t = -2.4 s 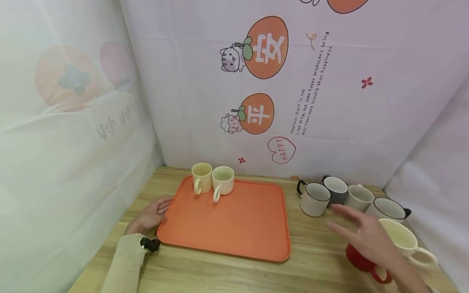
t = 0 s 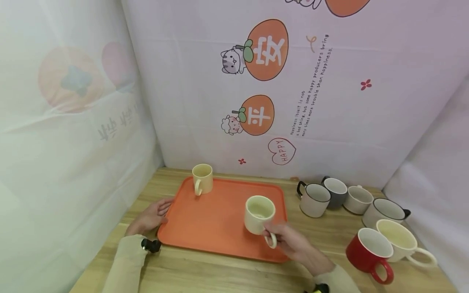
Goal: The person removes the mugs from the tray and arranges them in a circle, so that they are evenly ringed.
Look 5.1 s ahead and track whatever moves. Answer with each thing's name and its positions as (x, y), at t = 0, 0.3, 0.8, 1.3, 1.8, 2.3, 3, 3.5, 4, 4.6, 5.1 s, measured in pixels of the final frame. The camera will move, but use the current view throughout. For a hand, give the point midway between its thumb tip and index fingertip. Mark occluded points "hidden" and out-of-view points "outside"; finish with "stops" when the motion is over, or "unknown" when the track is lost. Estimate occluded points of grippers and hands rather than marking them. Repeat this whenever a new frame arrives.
wide cream mug: (259, 215) (298, 224) (338, 238) stops
small pale yellow mug: (202, 178) (202, 178) (202, 178) (202, 178) (202, 178) (202, 178) (202, 178) (203, 177) (201, 183) (222, 201) (284, 205)
right hand: (268, 230) (301, 244) (333, 254) (332, 254) (334, 257) (333, 244) (229, 199) (203, 191) (201, 193) (224, 206) (275, 213)

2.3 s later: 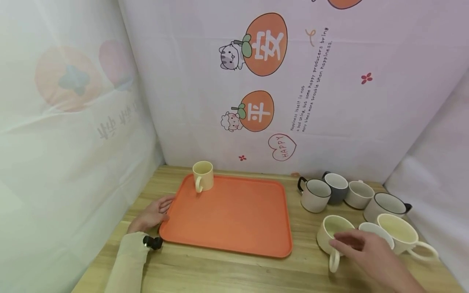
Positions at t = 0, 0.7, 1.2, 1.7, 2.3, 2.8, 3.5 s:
small pale yellow mug: (203, 176) (203, 176) (203, 175) (201, 180) (222, 198) (284, 201) hidden
right hand: (334, 240) (230, 196) (203, 189) (201, 190) (224, 203) (275, 209) unknown

